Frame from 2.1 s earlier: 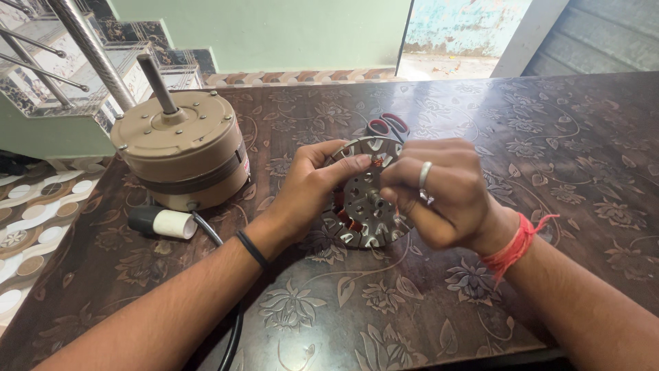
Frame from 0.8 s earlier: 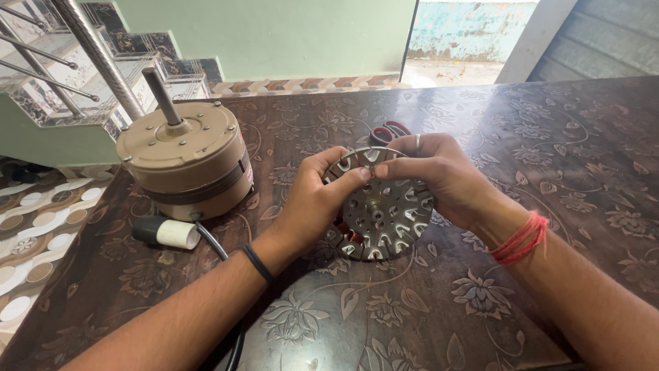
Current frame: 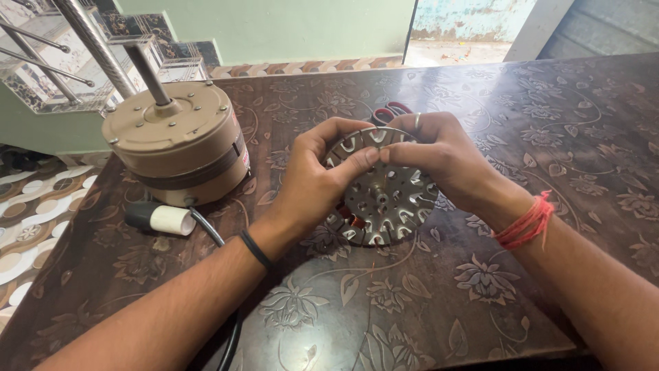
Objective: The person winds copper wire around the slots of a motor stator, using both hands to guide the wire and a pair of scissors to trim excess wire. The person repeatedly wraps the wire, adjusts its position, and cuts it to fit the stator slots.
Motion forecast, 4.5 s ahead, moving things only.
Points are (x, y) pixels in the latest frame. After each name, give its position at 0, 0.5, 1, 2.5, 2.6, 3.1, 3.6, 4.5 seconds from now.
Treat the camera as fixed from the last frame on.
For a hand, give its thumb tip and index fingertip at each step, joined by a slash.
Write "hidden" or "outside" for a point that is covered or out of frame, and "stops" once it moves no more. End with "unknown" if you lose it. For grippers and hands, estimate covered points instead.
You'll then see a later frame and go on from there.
round metal motor stator: (379, 188) (381, 190) (380, 188) (376, 191) (374, 192) (371, 193) (367, 196) (379, 188)
thin copper wire: (376, 250) (379, 256) (377, 153) (375, 179) (374, 180) (380, 169) (373, 177) (372, 202)
right hand: (389, 154)/(376, 149) (399, 159)/(382, 156) (393, 152)/(379, 149) (386, 156)/(390, 120) (380, 157)/(383, 123) (395, 151)/(386, 131) (392, 191)/(379, 182) (351, 290)/(343, 288)

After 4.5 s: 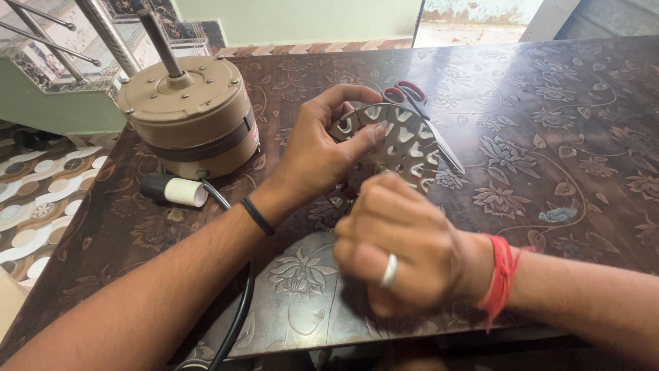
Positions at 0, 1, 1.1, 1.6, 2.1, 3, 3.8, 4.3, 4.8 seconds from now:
round metal motor stator: (386, 158) (378, 166) stops
thin copper wire: (379, 165) (388, 158) (390, 160) (394, 157) (388, 151) (416, 111) (414, 131) (404, 123) (404, 130)
left hand: (381, 130)/(381, 102) (372, 135)/(394, 133) (373, 133)/(395, 134) (360, 142)/(385, 152) (359, 130)/(385, 101) (366, 125)/(375, 129) (363, 124)/(366, 114) (369, 125)/(373, 102) (362, 127)/(370, 98)
right hand: (355, 251)/(348, 249) (428, 123)/(426, 129) (427, 119)/(429, 123) (415, 108)/(413, 112) (403, 136)/(390, 138) (409, 76)/(417, 84) (397, 96)/(405, 96) (384, 97)/(388, 96) (385, 99)/(386, 92)

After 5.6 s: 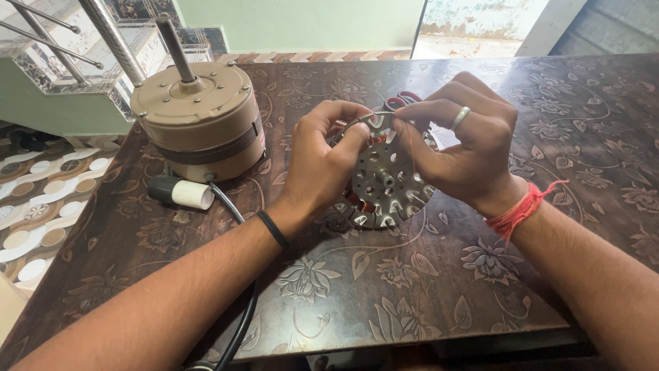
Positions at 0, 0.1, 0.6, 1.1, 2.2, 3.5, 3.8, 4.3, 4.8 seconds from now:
round metal motor stator: (383, 173) (383, 173) (382, 173) (383, 171) (395, 149) (393, 175) stops
red and black scissors: (404, 101) (404, 101) (404, 101) (404, 101) (404, 101) (404, 101) (404, 101) (411, 92) (464, 39)
thin copper wire: (410, 146) (410, 147) (409, 157) (423, 161) (385, 144) (395, 182) (391, 185) (391, 180) (390, 179)
left hand: (361, 126)/(366, 118) (361, 126)/(366, 117) (363, 127)/(372, 122) (364, 131)/(372, 144) (371, 136)/(379, 139) (390, 144)/(388, 113) (387, 142)/(390, 123) (385, 139)/(389, 120) (387, 143)/(394, 111)
right hand: (397, 116)/(403, 116) (398, 116)/(402, 116) (395, 123)/(399, 120) (403, 140)/(408, 142) (367, 231)/(343, 230) (428, 105)/(427, 115) (450, 146)/(449, 143) (421, 112)/(422, 119) (454, 33)/(448, 41)

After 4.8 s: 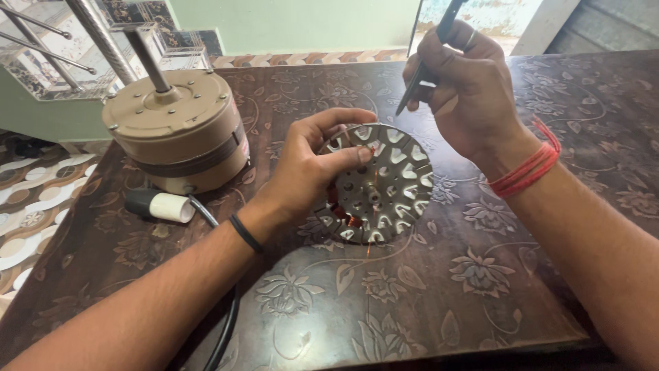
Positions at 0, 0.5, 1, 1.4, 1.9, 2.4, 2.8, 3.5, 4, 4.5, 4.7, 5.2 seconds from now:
round metal motor stator: (374, 184) (377, 187) (378, 187) (377, 188) (378, 188) (372, 187) (372, 183) (346, 188) (312, 198) (314, 200) stops
red and black scissors: (432, 49) (418, 57) (376, 67) hidden hidden hidden (444, 53) (430, 52) (422, 77) (409, 82) (392, 97) (409, 140)
thin copper wire: (373, 191) (378, 194) (382, 189) (381, 195) (383, 192) (372, 185) (370, 180) (335, 250) (306, 310) (304, 314) (303, 320) (307, 321)
left hand: (368, 154)/(375, 121) (373, 162)/(376, 113) (377, 163)/(381, 120) (378, 161)/(379, 121) (377, 161)/(380, 124) (361, 158)/(370, 154) (358, 151)/(365, 149) (330, 115)/(343, 133) (317, 119)/(335, 140) (320, 122)/(338, 142) (320, 122)/(334, 143) (319, 124)/(330, 146)
right hand: (433, 40)/(428, 48) (395, 86)/(400, 87) (389, 86)/(399, 89) (376, 102)/(387, 101) (395, 101)/(398, 107) (421, 99)/(421, 99) (404, 79)/(405, 88) (396, 81)/(389, 93) (382, 100)/(376, 102) (380, 103)/(369, 112) (375, 108)/(362, 117) (366, 137)/(363, 137)

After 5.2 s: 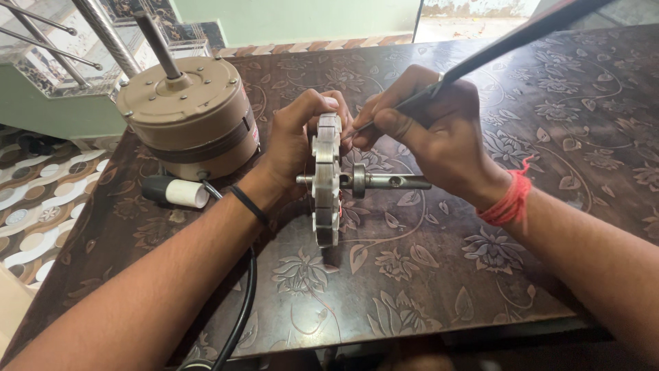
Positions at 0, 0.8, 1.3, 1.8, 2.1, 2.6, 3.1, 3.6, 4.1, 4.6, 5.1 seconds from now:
round metal motor stator: (327, 179) (354, 173) (371, 172) (378, 166) (381, 163) (377, 157) (376, 158) (374, 160) (370, 169) (376, 161) (378, 162)
red and black scissors: (448, 79) (441, 63) (428, 118) (451, 168) stops
thin copper wire: (319, 299) (343, 198) (357, 135) (372, 213) (378, 210) (372, 130) (377, 144) (375, 149) (357, 165) (391, 119) (375, 93)
left hand: (328, 101)/(339, 124) (339, 91)/(341, 112) (345, 119)/(355, 127) (364, 129)/(359, 99) (363, 118)/(370, 103) (361, 113)/(361, 118) (367, 122)/(363, 127) (364, 119)/(359, 129) (378, 118)/(365, 131) (379, 126)/(359, 130) (387, 126)/(364, 132)
right hand: (378, 112)/(374, 113) (436, 101)/(437, 109) (437, 147)/(466, 151) (397, 144)/(386, 138) (397, 144)/(383, 126) (386, 118)/(375, 117) (386, 117)/(378, 108) (380, 141)/(378, 125) (356, 161)/(360, 153) (393, 76)/(403, 72) (393, 81)/(410, 73)

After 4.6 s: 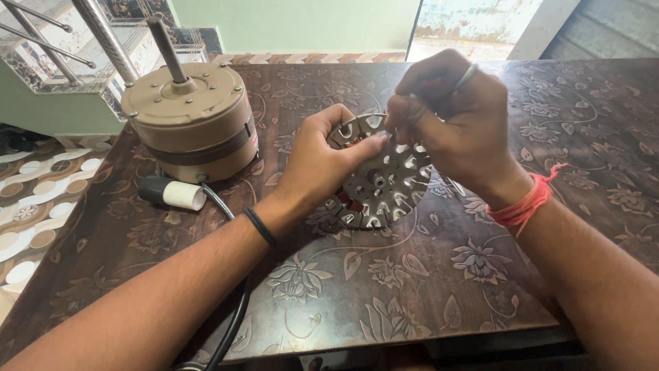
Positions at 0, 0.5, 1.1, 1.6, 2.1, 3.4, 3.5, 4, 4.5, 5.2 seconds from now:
thin copper wire: (393, 134) (378, 109) (374, 105) (392, 113) (381, 128) (378, 139) (383, 141) (381, 142) (385, 141) (388, 153)
left hand: (380, 140)/(361, 143) (388, 141)/(366, 145) (377, 134)/(364, 104) (370, 132)/(367, 127) (369, 134)/(384, 113) (359, 136)/(372, 116) (365, 137)/(363, 118) (368, 141)/(367, 116) (372, 143)/(371, 113) (373, 138)/(376, 114)
right hand: (397, 95)/(406, 91) (396, 99)/(412, 93) (382, 111)/(388, 110) (418, 100)/(411, 113) (380, 131)/(387, 141) (390, 134)/(398, 139) (392, 142)/(398, 149) (388, 139)/(392, 141) (389, 108)/(392, 114) (401, 162)/(402, 165)

